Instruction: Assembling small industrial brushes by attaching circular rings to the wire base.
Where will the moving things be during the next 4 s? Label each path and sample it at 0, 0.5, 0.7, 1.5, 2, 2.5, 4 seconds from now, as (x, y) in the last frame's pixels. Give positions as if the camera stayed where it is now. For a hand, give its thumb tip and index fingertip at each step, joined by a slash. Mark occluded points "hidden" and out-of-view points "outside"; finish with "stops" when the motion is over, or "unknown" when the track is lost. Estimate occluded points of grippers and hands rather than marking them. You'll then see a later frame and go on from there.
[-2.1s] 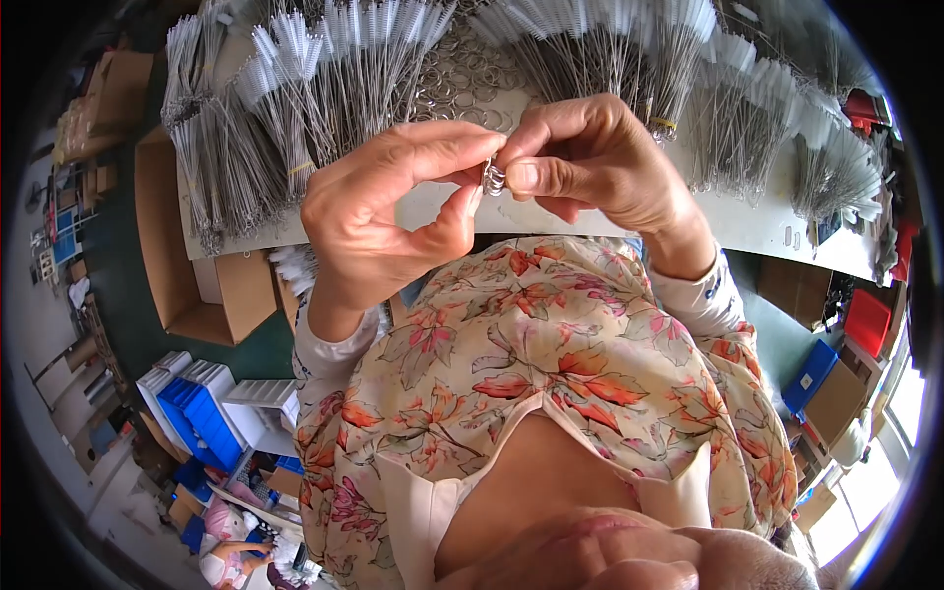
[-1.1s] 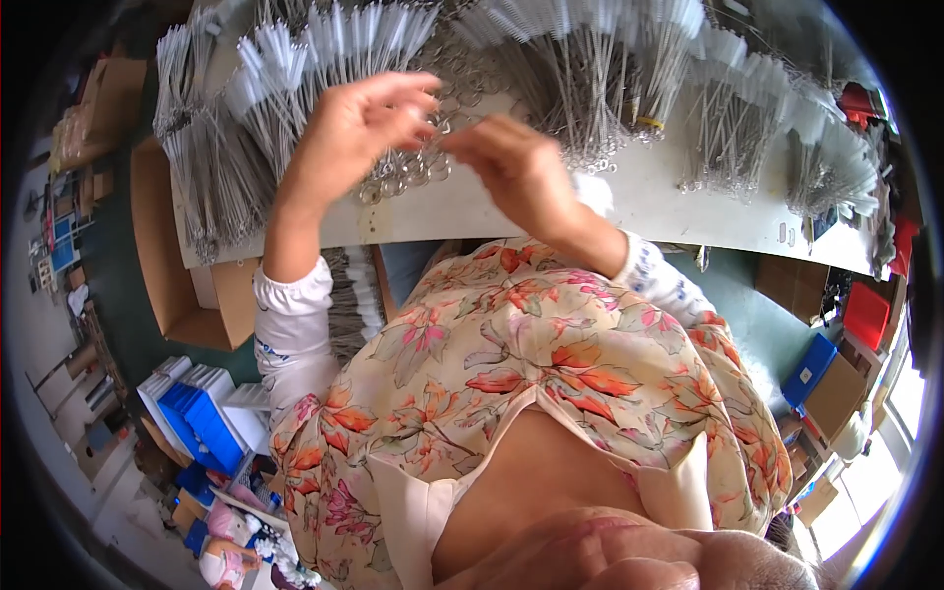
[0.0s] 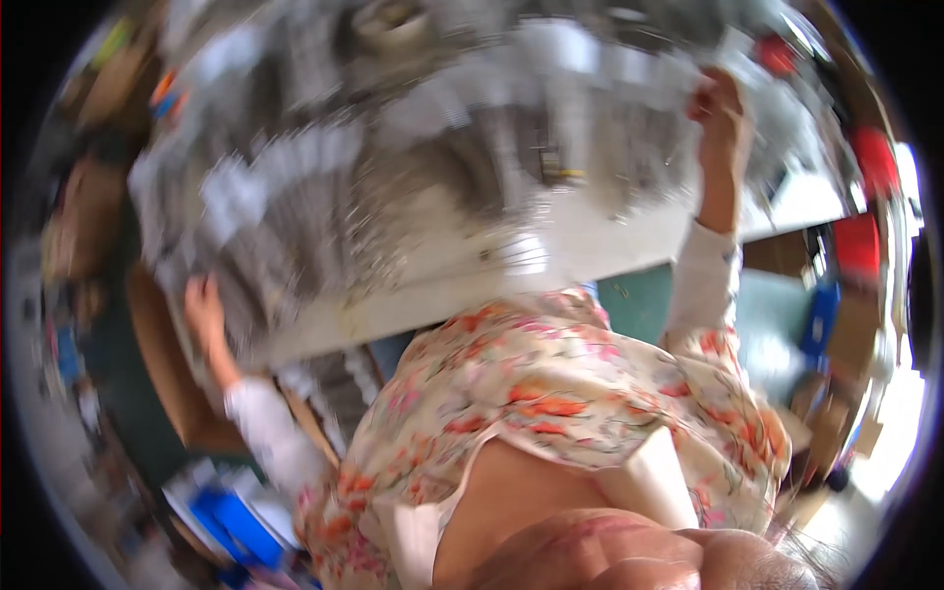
single thin wire brush: hidden hidden hidden hidden hidden (755, 129) (773, 64)
left hand: (203, 288)/(200, 290) (194, 290)/(193, 289) (176, 291)/(177, 288) (176, 276)/(185, 263) (193, 272)/(207, 259) (203, 264)/(217, 250) (257, 255)/(272, 244)
right hand: (708, 75)/(695, 64) (664, 107)/(668, 109) (744, 113)/(732, 104) (780, 110)/(785, 113) (758, 117)/(762, 114) (759, 113)/(767, 116) (784, 54)/(777, 37)

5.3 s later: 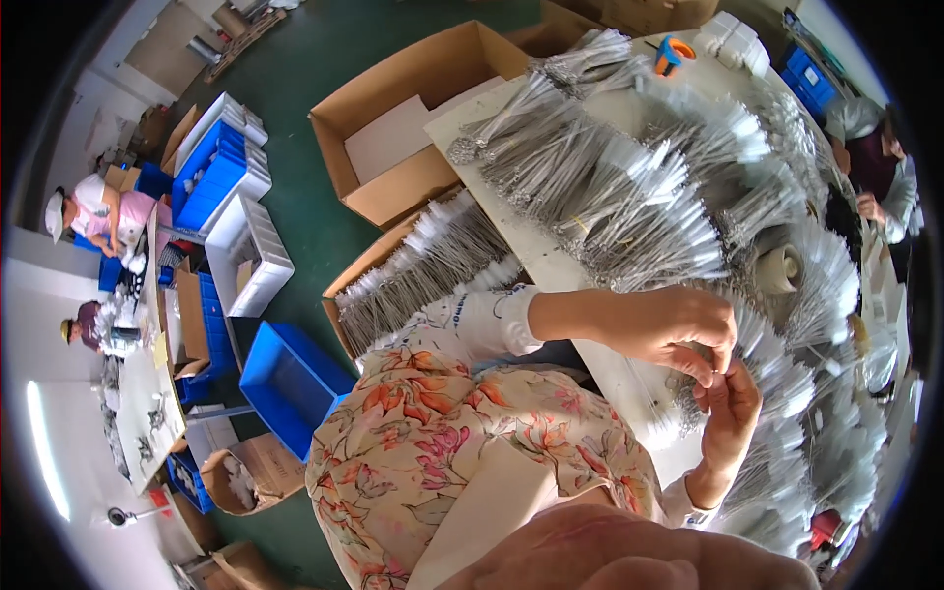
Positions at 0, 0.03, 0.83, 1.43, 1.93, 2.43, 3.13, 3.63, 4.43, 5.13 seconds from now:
bunch of white-bristled wire brushes: (667, 423) (667, 423) (654, 402) (656, 419) (668, 421) (635, 353) (714, 337) (703, 339) (700, 335) (531, 278)
metal split ring: hidden hidden hidden hidden (629, 353) (643, 339) (710, 332) (728, 324) (714, 309) (544, 262)
left hand: (697, 401)/(740, 360) (691, 402)/(724, 378) (617, 336)/(605, 332) (623, 336)/(614, 328) (629, 343)/(642, 346) (641, 326)/(650, 334) (699, 324)/(728, 313) (722, 315)/(747, 312) (718, 299)/(714, 297) (543, 254)/(539, 258)
right hand: (714, 369)/(706, 374) (709, 378)/(702, 384) (629, 393)/(630, 391) (626, 372)/(623, 368) (630, 365)/(633, 361) (642, 362)/(640, 356) (731, 344)/(716, 335) (719, 343)/(715, 333) (721, 331)/(719, 320) (607, 334)/(606, 327)

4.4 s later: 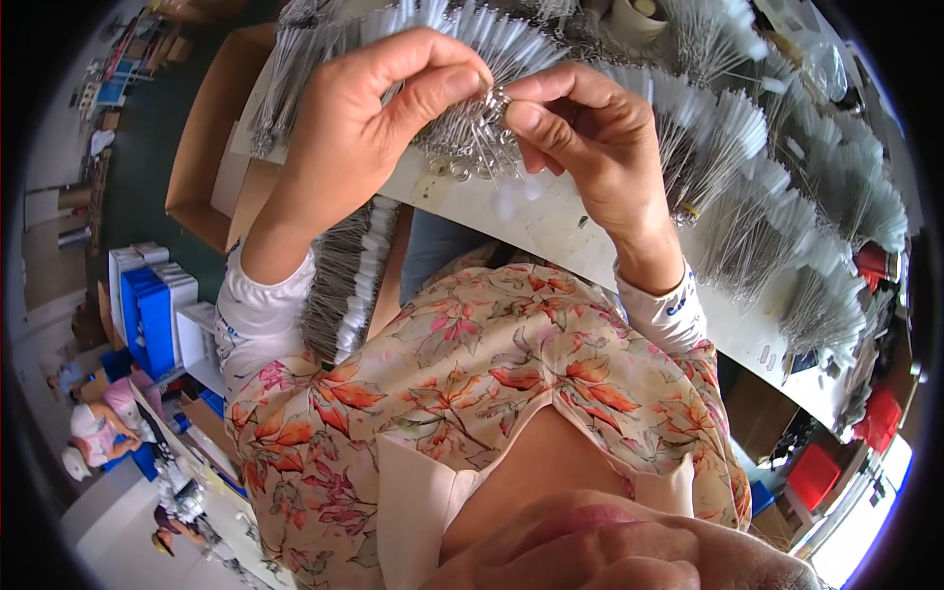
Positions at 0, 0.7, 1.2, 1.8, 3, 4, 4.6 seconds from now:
bunch of white-bristled wire brushes: (504, 140) (348, 214) (391, 206) hidden hidden hidden hidden
metal split ring: (488, 97) (345, 191) hidden hidden hidden hidden hidden
bunch of white-bristled wire brushes: hidden hidden hidden hidden hidden outside (273, 25)
left hand: (478, 83)/(488, 83) (335, 186)/(341, 191) (388, 234)/(382, 228) outside outside outside (276, 55)/(303, 41)
right hand: (519, 114)/(509, 105) (456, 206)/(453, 199) (470, 234)/(468, 229) (587, 166)/(579, 151) unknown

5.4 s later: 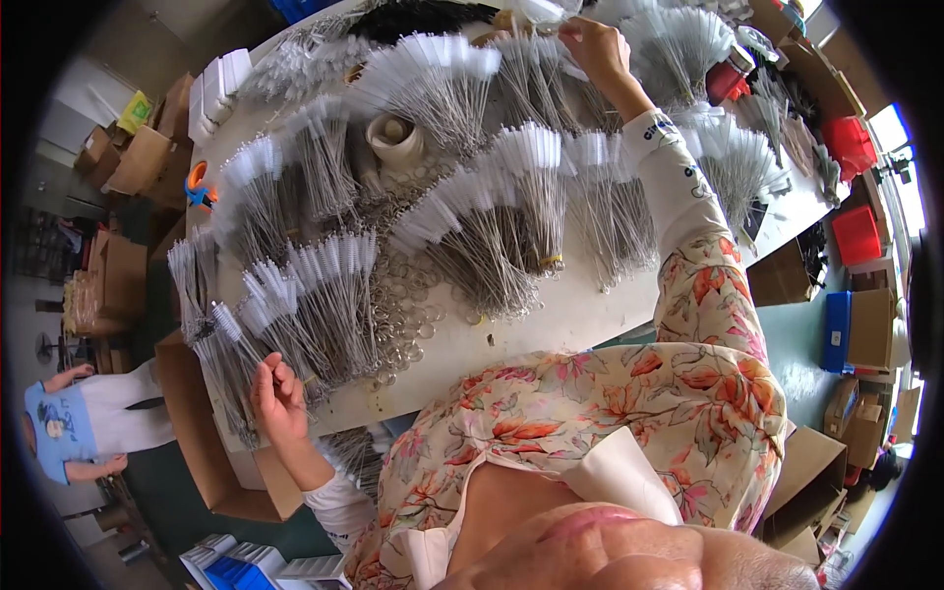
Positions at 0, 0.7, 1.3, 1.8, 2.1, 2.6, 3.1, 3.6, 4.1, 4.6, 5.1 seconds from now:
bunch of white-bristled wire brushes: (246, 342) (315, 237) (403, 311) (439, 317) (381, 370) (393, 372) (400, 380) (481, 316) (524, 263) (543, 268) (550, 277)
left hand: (257, 365)/(275, 354) (350, 246)/(335, 225) (393, 300)/(369, 279) (417, 404)/(340, 300) (374, 395)/(359, 366) (388, 382)/(373, 378) (388, 393)/(378, 387) (394, 289)/(390, 276) (415, 280)/(401, 276) (418, 279)/(402, 284) (410, 275)/(397, 281)
right hand: (560, 36)/(568, 29) (326, 238)/(313, 233) (386, 210)/(366, 215) (379, 341)/(373, 341) (382, 362)/(386, 367) (383, 365)/(388, 371) (390, 371)/(393, 381) (416, 361)/(420, 364) (489, 313)/(493, 315) (501, 317)/(500, 316) (500, 317)/(501, 318)

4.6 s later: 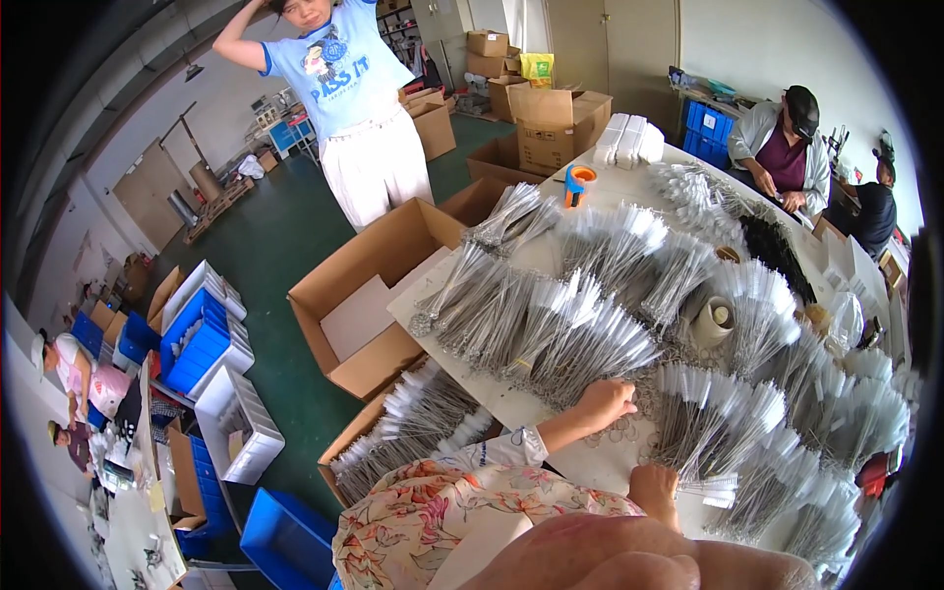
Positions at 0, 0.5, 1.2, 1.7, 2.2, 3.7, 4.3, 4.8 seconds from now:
bunch of white-bristled wire brushes: (693, 488) (691, 497) (689, 498) (690, 497) (683, 510) (648, 450) (648, 456) (680, 500)
left hand: (634, 409)/(624, 400) (640, 402)/(628, 396) (639, 399)/(628, 394) (638, 398)/(630, 395) (642, 411)/(640, 412) (645, 435)/(650, 432) stops
right hand: (638, 487)/(637, 486) (638, 487)/(636, 488) (638, 485)/(636, 484) (639, 485)/(636, 485) (630, 466)/(629, 471) (649, 447)/(645, 451) (646, 451)/(642, 452) (636, 460)/(637, 455)

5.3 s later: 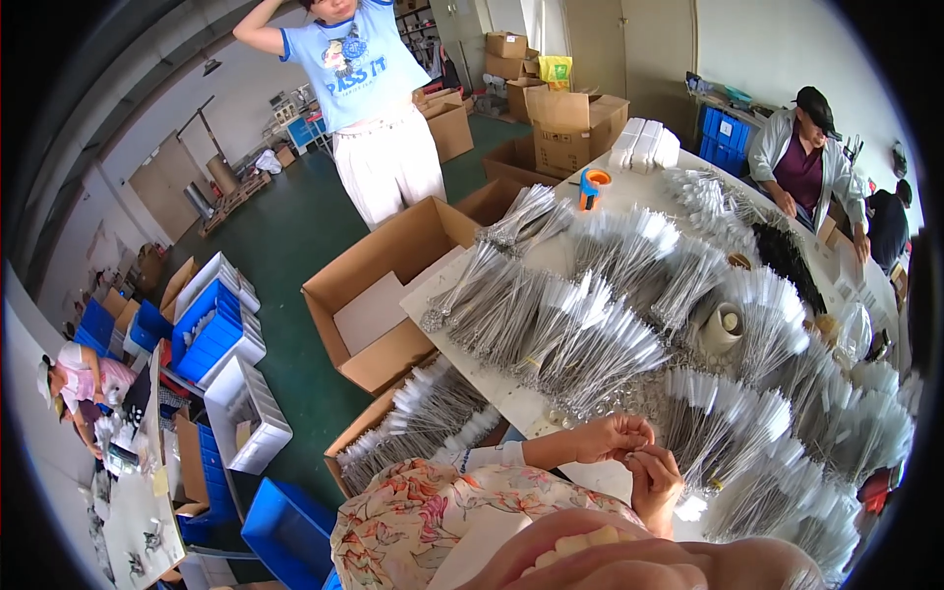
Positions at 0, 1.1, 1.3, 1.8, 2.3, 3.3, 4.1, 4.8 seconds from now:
bunch of white-bristled wire brushes: (683, 500) (686, 504) (688, 505) (689, 505) (690, 498) (657, 408) (640, 419) (627, 425)
left hand: (645, 439)/(649, 441) (646, 444)/(652, 444) (644, 443)/(651, 444) (640, 442)/(649, 445) (634, 440)/(644, 441) (635, 416)/(650, 391) stops
right hand: (636, 461)/(637, 456) (635, 462)/(637, 458) (635, 462)/(636, 458) (633, 464)/(635, 461) (630, 462)/(630, 459) (668, 411)/(657, 412) (649, 423)/(639, 429) (635, 428)/(631, 431)

